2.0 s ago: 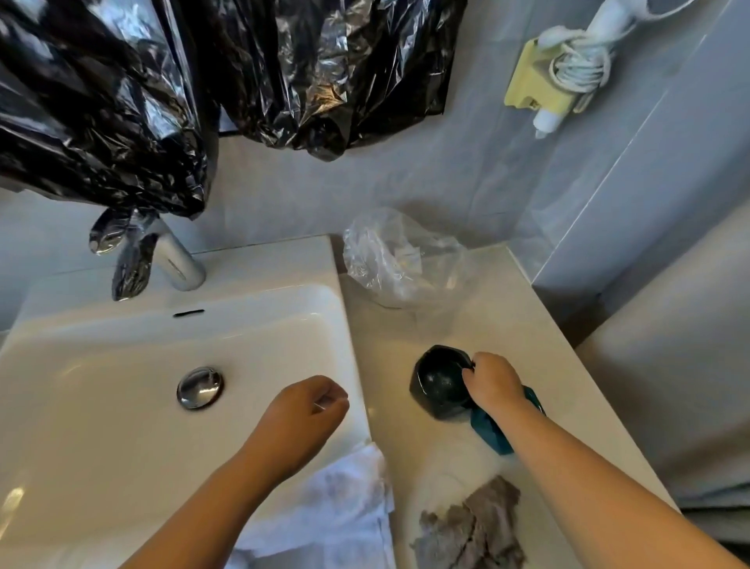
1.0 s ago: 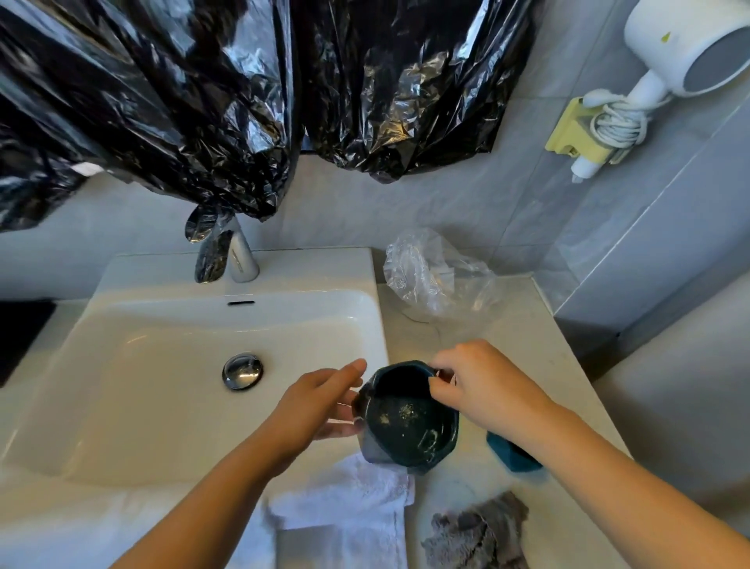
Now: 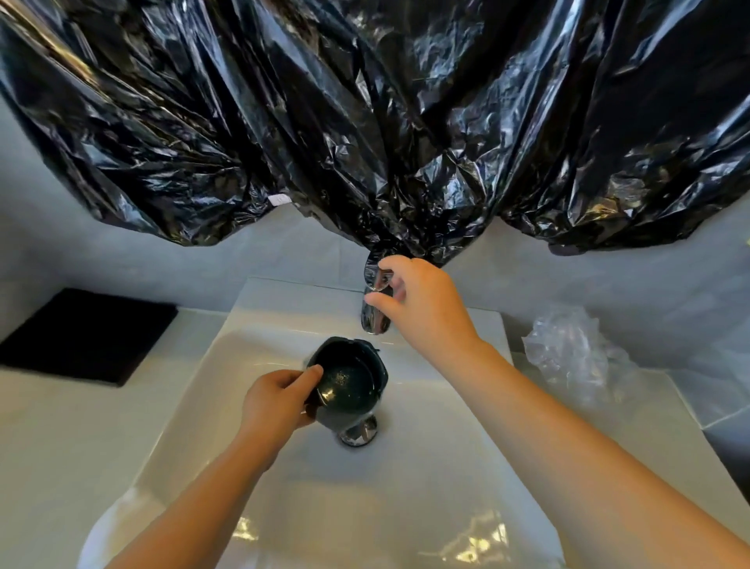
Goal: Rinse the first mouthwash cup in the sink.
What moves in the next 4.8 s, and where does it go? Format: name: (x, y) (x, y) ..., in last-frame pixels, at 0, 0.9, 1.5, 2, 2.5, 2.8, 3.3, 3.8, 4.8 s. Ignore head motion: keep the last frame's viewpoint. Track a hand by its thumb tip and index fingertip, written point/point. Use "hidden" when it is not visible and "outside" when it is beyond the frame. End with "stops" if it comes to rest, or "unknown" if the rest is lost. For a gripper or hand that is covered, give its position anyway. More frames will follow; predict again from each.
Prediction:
dark green faceted cup: (347, 382) (357, 403) (366, 395) (345, 385) (352, 377) (361, 384) (363, 393) (361, 379) (362, 393)
left hand: (316, 365)/(322, 381) (326, 385)/(334, 399) (344, 385)/(346, 384) (348, 390)/(346, 363) (334, 357)/(327, 361) (338, 366)/(336, 366) (352, 372)/(345, 368) (351, 371)/(340, 372) (363, 379)/(347, 380)
right hand: (368, 290)/(377, 265) (394, 303)/(405, 280) (405, 372)/(393, 383) (394, 380)/(391, 373) (394, 373)/(390, 365) (391, 379)/(382, 385) (391, 395)/(382, 396) (390, 383)/(387, 386) (388, 396)/(376, 389)

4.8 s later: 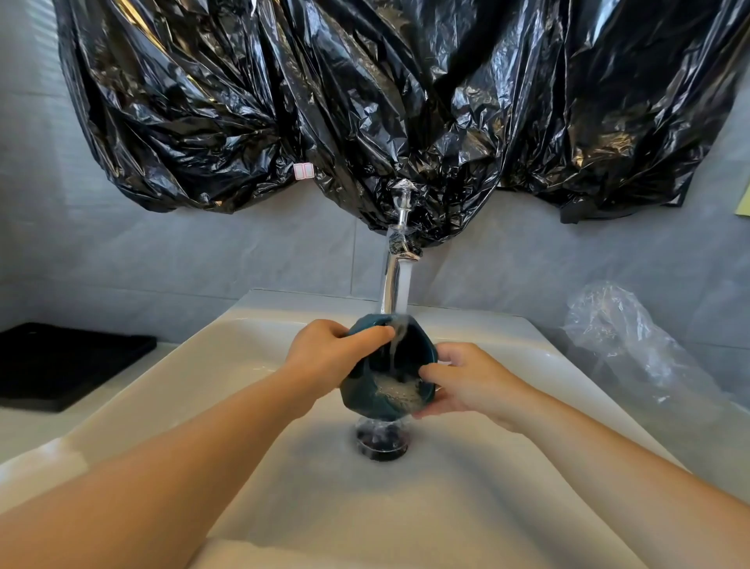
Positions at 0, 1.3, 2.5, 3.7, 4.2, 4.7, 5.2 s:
dark green faceted cup: (389, 366) (380, 370) (389, 355) (386, 354) (385, 351) (394, 354) (393, 363)
left hand: (393, 326)/(369, 350) (389, 321)/(367, 348) (391, 334)/(370, 340) (384, 311)/(366, 332) (385, 323)/(365, 331) (397, 335)/(376, 347) (400, 320)/(375, 340)
right hand: (420, 374)/(405, 369) (418, 376)/(400, 375) (410, 372)/(402, 382) (409, 361)/(404, 354) (409, 368)/(400, 374) (417, 368)/(400, 372) (414, 373)/(400, 372)

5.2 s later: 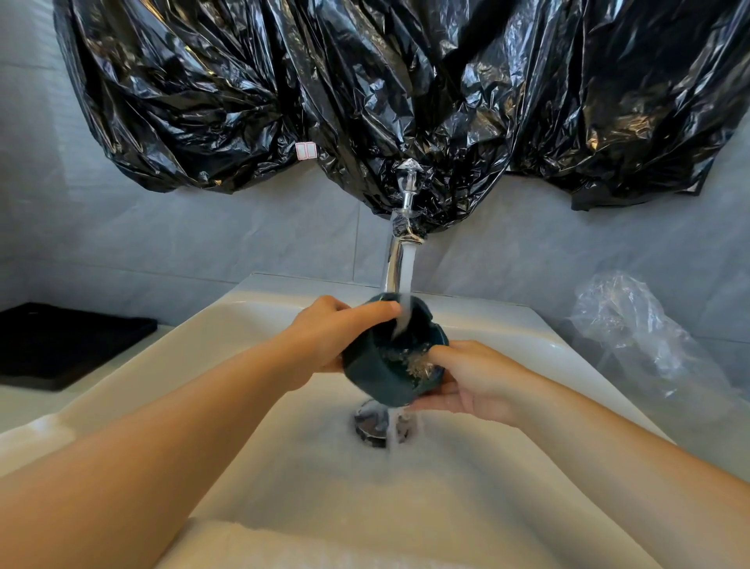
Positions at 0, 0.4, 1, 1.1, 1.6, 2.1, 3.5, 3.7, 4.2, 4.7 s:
dark green faceted cup: (395, 350) (395, 343) (414, 364) (408, 369) (410, 326) (393, 336) (389, 337) (384, 340) stops
left hand: (403, 305)/(377, 326) (374, 291)/(373, 315) (413, 371)/(414, 372) (411, 344)/(409, 351) (398, 307)/(405, 318) (378, 302)/(389, 311) (379, 295)/(386, 308) (372, 295)/(378, 307) (379, 301)/(384, 313) (378, 302)/(380, 316)
right hand: (416, 360)/(401, 359) (413, 339)/(400, 342) (427, 319)/(421, 339) (435, 314)/(421, 344) (436, 285)/(396, 334) (420, 298)/(393, 336) (414, 303)/(392, 335) (392, 327)/(401, 308) (396, 324)/(407, 305) (415, 306)/(400, 324)

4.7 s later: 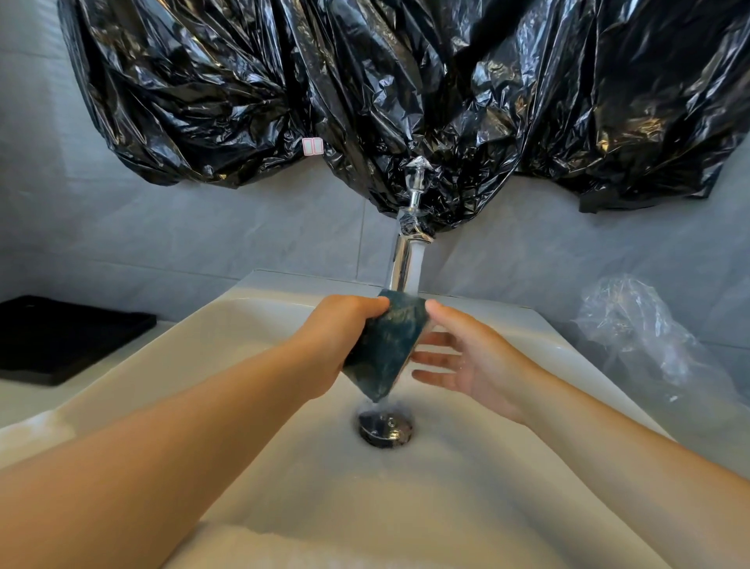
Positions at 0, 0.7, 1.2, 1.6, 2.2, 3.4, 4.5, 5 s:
dark green faceted cup: (386, 344) (392, 344) (378, 334) (396, 319) (417, 328) (400, 317) (390, 324) (415, 335)
left hand: (385, 301)/(386, 315) (365, 307)/(384, 324) (351, 311)/(376, 320) (369, 301)/(382, 307) (388, 298)/(398, 291) (367, 290)/(374, 322) (375, 288)/(365, 284) (385, 315)/(382, 329)
right hand: (422, 306)/(405, 323) (414, 315)/(394, 338) (419, 300)/(392, 333) (439, 292)/(421, 313) (435, 327)/(410, 340) (436, 292)/(418, 299) (428, 293)/(394, 323) (448, 296)/(431, 317)

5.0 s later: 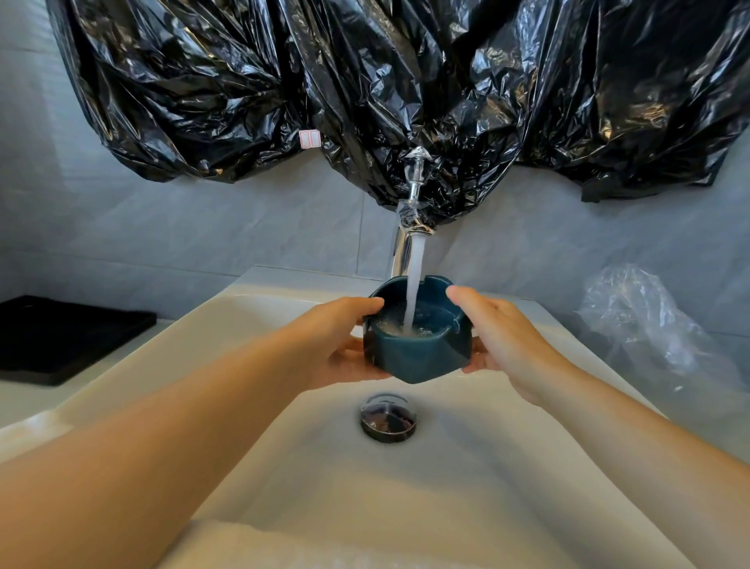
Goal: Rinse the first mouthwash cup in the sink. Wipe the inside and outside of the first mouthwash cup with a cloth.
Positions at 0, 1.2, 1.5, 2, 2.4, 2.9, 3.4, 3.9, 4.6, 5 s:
dark green faceted cup: (417, 330) (394, 372) (389, 376) (380, 332) (375, 275) (381, 318) (640, 397) hidden outside (475, 238)
chrome faucet lever: (417, 163) (414, 185) (418, 190) stops
left hand: (386, 309)/(383, 323) (375, 314)/(367, 336) (385, 317)/(377, 333) (398, 307)/(387, 271) (389, 295)/(386, 238) (401, 305)/(392, 255) (674, 321)/(627, 255) unknown
right hand: (450, 289)/(432, 311) (416, 192)/(406, 166) (433, 237)/(437, 199) (508, 293)/(503, 268) (495, 303)/(489, 290) (510, 349)/(509, 324) outside outside outside outside

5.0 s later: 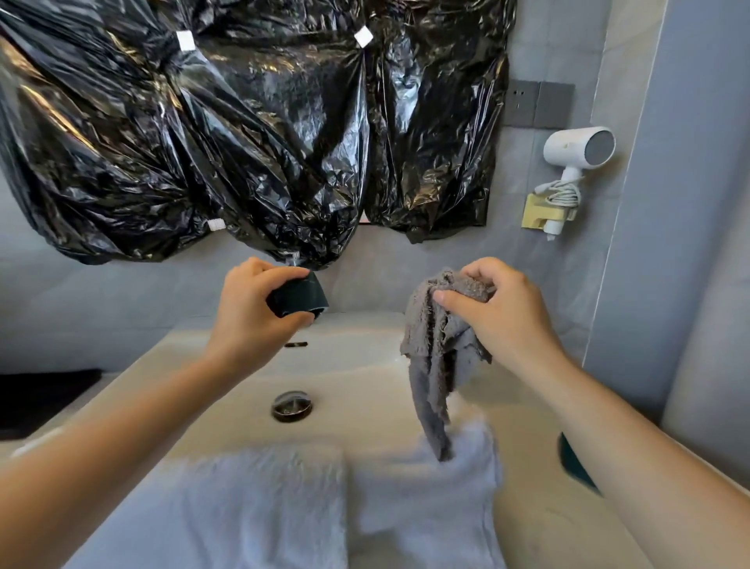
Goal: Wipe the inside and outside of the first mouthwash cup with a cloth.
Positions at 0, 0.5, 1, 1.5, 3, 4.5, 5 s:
dark green faceted cup: (296, 294) (280, 312) (295, 357) (286, 368) (311, 362) (316, 352) (325, 359)
grey cloth: (443, 346) (404, 396) (388, 395) (325, 414) (335, 415) (329, 411) (348, 410)
left hand: (308, 316)/(304, 274) (292, 321)/(286, 283) (279, 328)/(276, 328) (285, 339)/(269, 332) (310, 346)/(301, 330) (309, 351)/(305, 349) (314, 360)/(313, 355)
right hand: (436, 289)/(455, 286) (411, 326)/(402, 323) (385, 336)/(386, 342) (309, 369)/(302, 366) (321, 386)/(325, 379) (312, 375)/(321, 383) (346, 365)/(355, 377)

